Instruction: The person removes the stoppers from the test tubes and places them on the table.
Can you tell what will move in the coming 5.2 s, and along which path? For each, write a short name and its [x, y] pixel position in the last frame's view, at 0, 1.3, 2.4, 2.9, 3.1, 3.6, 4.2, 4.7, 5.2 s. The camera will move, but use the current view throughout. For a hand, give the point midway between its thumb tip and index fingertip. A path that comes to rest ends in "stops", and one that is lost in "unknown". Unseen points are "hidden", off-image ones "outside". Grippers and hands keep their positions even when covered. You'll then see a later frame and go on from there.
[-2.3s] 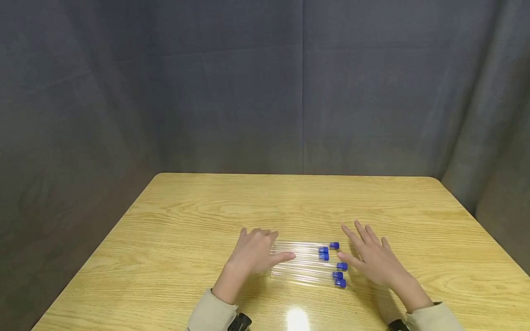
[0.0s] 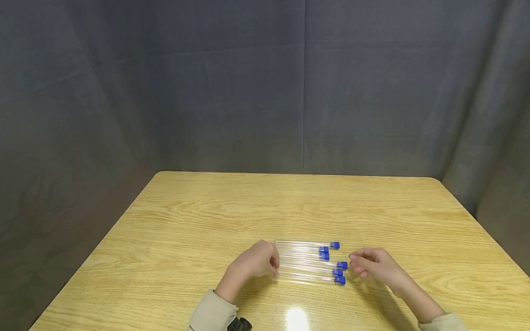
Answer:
clear test tube: [306, 277] [305, 277] [309, 258] [316, 244] [318, 241] [318, 240] [320, 240] stops
blue stopper: [340, 280] [339, 280] [347, 263] [357, 246] [360, 244] [361, 243] [364, 243] [365, 238] [366, 237]
left hand: [278, 268] [274, 273] [280, 253] [283, 237] [283, 235] [283, 234] [286, 233] stops
right hand: [346, 253] [345, 262] [349, 253] [352, 236] [354, 229] [355, 229] [353, 238] [355, 235] [356, 234]

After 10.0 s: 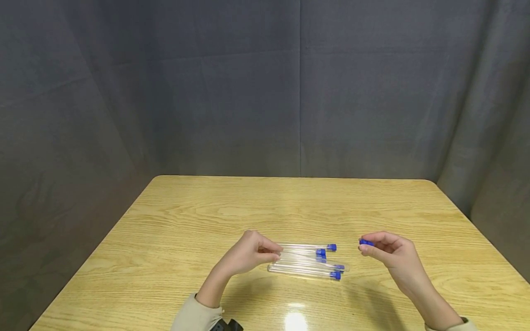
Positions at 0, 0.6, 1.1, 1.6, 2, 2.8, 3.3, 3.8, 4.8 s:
clear test tube: [310, 259] [307, 263] [305, 266] [305, 269] [305, 271] [305, 273] stops
left hand: [282, 249] [282, 253] [281, 256] [280, 258] [281, 261] [281, 262] [279, 263] [279, 265] [279, 268]

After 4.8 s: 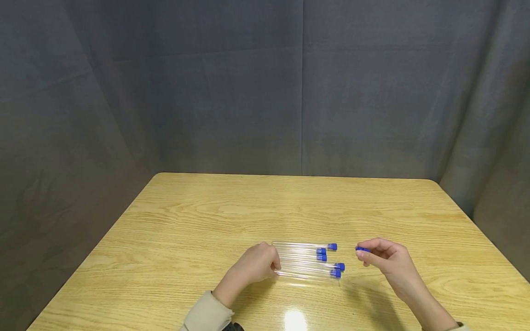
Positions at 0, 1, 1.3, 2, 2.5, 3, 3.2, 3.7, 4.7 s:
blue stopper: [363, 249] [361, 252] [360, 253] [353, 265] [349, 277] [347, 280] [346, 282] stops
clear test tube with blue stopper: [305, 246] [304, 236] [303, 230] [303, 235] stops
left hand: [279, 267] [269, 266] [269, 262] [273, 263] [277, 258] [272, 255] [273, 254] [274, 254] [272, 248]
right hand: [353, 245] [351, 248] [351, 249] [345, 260] [341, 271] [342, 275] [341, 278] [341, 280] [342, 267]

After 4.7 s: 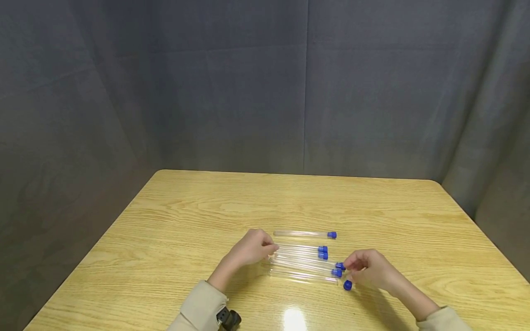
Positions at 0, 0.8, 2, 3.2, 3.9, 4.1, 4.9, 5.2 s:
clear test tube: [303, 268] [303, 268] [303, 268] [302, 265] [304, 265] [306, 263] [315, 249] [316, 245]
blue stopper: [337, 273] [337, 273] [337, 273] [336, 273] [337, 275] [339, 273] [354, 252] [357, 245]
left hand: [273, 247] [276, 250] [272, 258] [275, 257] [278, 251] [278, 249] [286, 241] [287, 240]
right hand: [343, 267] [341, 267] [339, 269] [341, 269] [341, 268] [341, 266] [350, 244] [349, 242]

